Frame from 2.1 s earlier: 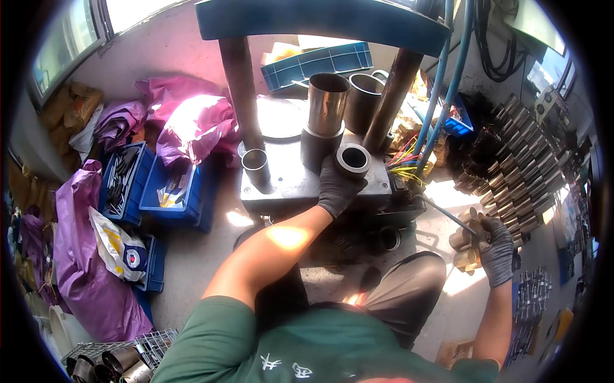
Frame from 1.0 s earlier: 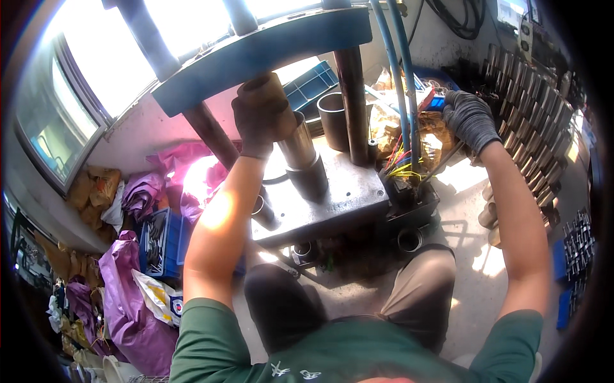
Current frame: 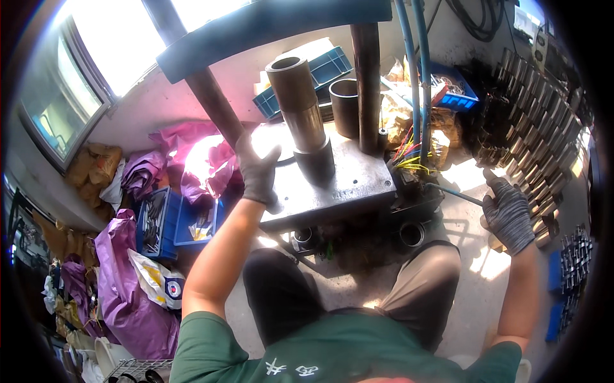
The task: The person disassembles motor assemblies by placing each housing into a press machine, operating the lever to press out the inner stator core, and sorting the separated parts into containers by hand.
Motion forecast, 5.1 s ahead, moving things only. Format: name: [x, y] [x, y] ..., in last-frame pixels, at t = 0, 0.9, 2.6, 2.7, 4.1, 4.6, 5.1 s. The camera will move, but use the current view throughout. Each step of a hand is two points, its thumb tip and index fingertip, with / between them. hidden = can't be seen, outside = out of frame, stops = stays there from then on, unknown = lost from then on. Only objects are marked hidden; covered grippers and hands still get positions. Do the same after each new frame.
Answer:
thick-walled steel pusher cylinder: [292, 84] [292, 84] [299, 90] [299, 91] [300, 98] [300, 100] hidden
small thin-walled steel sleeve: [264, 167] [266, 82] [283, 55] [283, 55] [287, 73] [289, 79] [294, 86]
press lever with ball knob: [460, 195] [454, 165] [452, 220] stops
left hand: [280, 147]/[253, 131] [295, 94]/[266, 69] [317, 62]/[286, 56] [316, 63]/[286, 56] [318, 81]/[286, 81] [319, 89]/[292, 81] [315, 96]/[294, 89]
right hand: [488, 200]/[487, 172] [460, 110]/[473, 94] [463, 265]/[473, 270] stops

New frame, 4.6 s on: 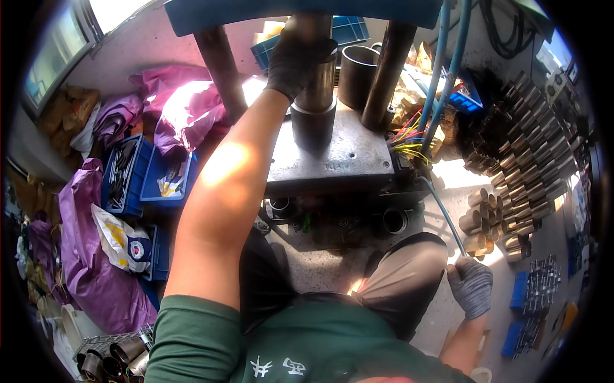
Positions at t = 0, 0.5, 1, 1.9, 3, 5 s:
small thin-walled steel sleeve: [312, 26] [311, 36] [311, 38] [310, 40] [309, 48] [277, 56]
press lever with ball knob: [445, 216] [447, 216] [468, 165] [450, 210] [452, 212] [472, 157]
left hand: [343, 45]/[310, 31] [333, 53]/[307, 41] [331, 53]/[314, 40] [331, 54]/[305, 38] [330, 55]/[306, 34] [268, 62]/[258, 44]
right hand: [452, 267]/[460, 273] [452, 267]/[460, 274] [499, 120]/[506, 99] [461, 258]/[465, 259] [463, 261]/[459, 253] [488, 97]/[490, 96]

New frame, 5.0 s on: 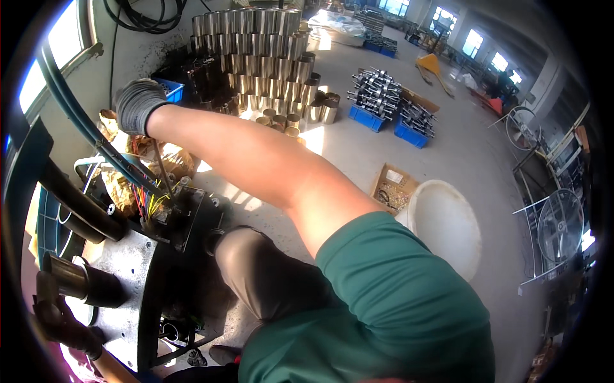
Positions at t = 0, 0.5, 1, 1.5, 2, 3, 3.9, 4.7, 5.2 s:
small thin-walled steel sleeve: [48, 289] [105, 342] [97, 347] [110, 349] stops
press lever with ball knob: [161, 168] [188, 190] [172, 228] stops
shiny steel motor housing: [65, 276] [65, 276] [65, 276] [71, 259] [68, 273] hidden hidden hidden hidden
wide dark steel support cylinder: [104, 289] [104, 289] [104, 289] [103, 285] [94, 294] [100, 293] [100, 293] [105, 281] [127, 257]
left hand: [52, 297]/[39, 297] [107, 334]/[93, 335] [98, 324]/[83, 325] [96, 292]/[83, 292] [88, 301]/[75, 297] unknown
right hand: [124, 115]/[130, 108] [194, 152]/[186, 132] [103, 268]/[86, 248] [65, 264]/[45, 223] [51, 253]/[49, 241] [126, 226]/[120, 231] [101, 290]/[84, 280] [107, 286]/[87, 247] [123, 244]/[119, 217]

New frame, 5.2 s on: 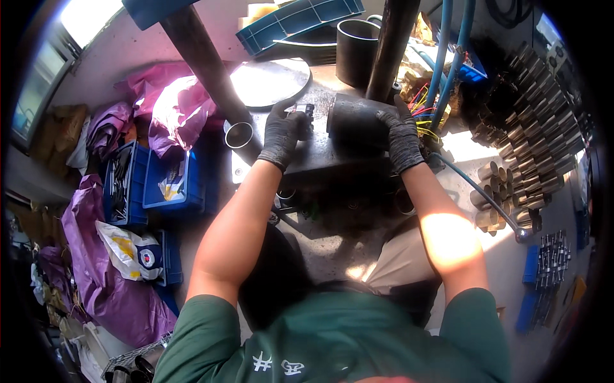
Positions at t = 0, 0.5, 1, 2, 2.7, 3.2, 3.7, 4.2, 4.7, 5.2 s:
thick-walled steel pusher cylinder: hidden hidden [427, 148] [379, 123] [371, 116] stops
wide dark steel support cylinder: [358, 122] [363, 123] [353, 127] [309, 96] [303, 100] stops
stator core with copper windings: [302, 122] [285, 139] [285, 154] hidden [289, 153] [340, 157] [361, 166] [388, 193] [525, 269] [451, 377]
left hand: [303, 113]/[298, 100] [300, 153]/[302, 139] [405, 145]/[404, 114] [306, 90]/[292, 77] [296, 157]/[294, 144] [320, 142]/[339, 143] [345, 165]/[355, 153] [366, 209]/[383, 194] [343, 196]/[353, 182] [339, 196]/[340, 191]
right hand: [376, 115]/[392, 96] [385, 108]/[392, 102] [440, 131]/[430, 130] [386, 114]/[386, 92] [394, 129]/[401, 110] [375, 162]/[370, 148] [390, 155]/[373, 154] [393, 188]/[380, 173] [523, 269]/[532, 261] [451, 376]/[456, 375]

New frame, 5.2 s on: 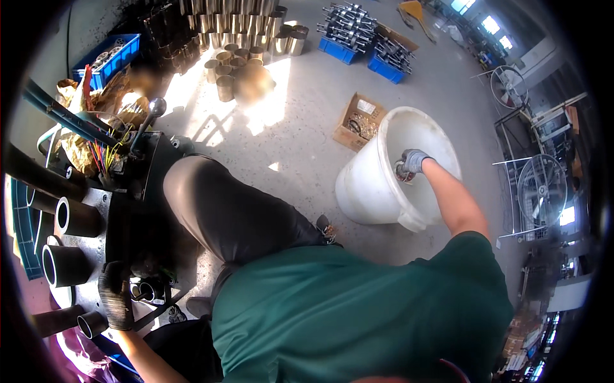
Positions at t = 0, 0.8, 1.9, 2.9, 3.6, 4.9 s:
dull steel motor housing with wires: hidden hidden outside outside outside [59, 302]
left hand: [127, 273]/[125, 269] [127, 281]/[125, 273] outside outside outside [75, 273]/[39, 303]
right hand: [403, 171]/[405, 165] [413, 94]/[416, 92] [139, 245]/[137, 244] [144, 239]/[141, 243] [142, 237]/[143, 240] [71, 237]/[92, 265]

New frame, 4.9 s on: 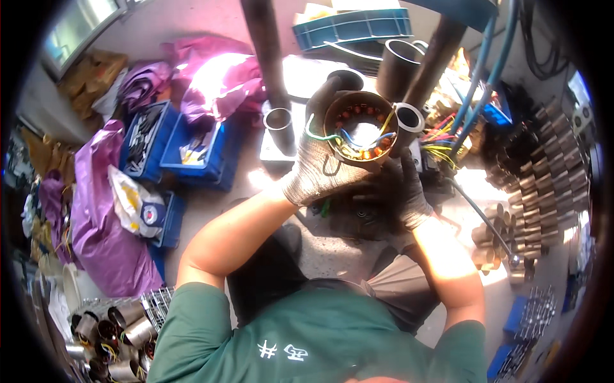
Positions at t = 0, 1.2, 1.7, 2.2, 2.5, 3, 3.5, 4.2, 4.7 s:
thick-walled steel pusher cylinder: [407, 124] [407, 124] [407, 124] [407, 124] [407, 124] [407, 124] [407, 124] [403, 128] [397, 132]
press lever with ball knob: [483, 216] [483, 216] [483, 216] [483, 216] [483, 216] [483, 216] [483, 216] [486, 221] [480, 176]
dull steel motor housing with wires: [360, 127] [390, 73] [363, 64] [349, 66] [347, 67] [350, 66] [347, 63] stops
left hand: [383, 154]/[350, 80] [396, 188]/[401, 174] [388, 195]/[403, 172] [382, 205]/[386, 188] [379, 207]/[384, 189] [377, 222]/[384, 206] [373, 223]/[380, 206] [400, 153]/[379, 111] [410, 150]/[404, 126]
right hand: [410, 146]/[363, 152] [420, 61]/[414, 67] [362, 38]/[377, 29] [339, 43]/[354, 30] [337, 44]/[353, 33] [337, 46]/[352, 32] [329, 48]/[353, 30] [512, 256]/[522, 244] [537, 160]/[552, 163]

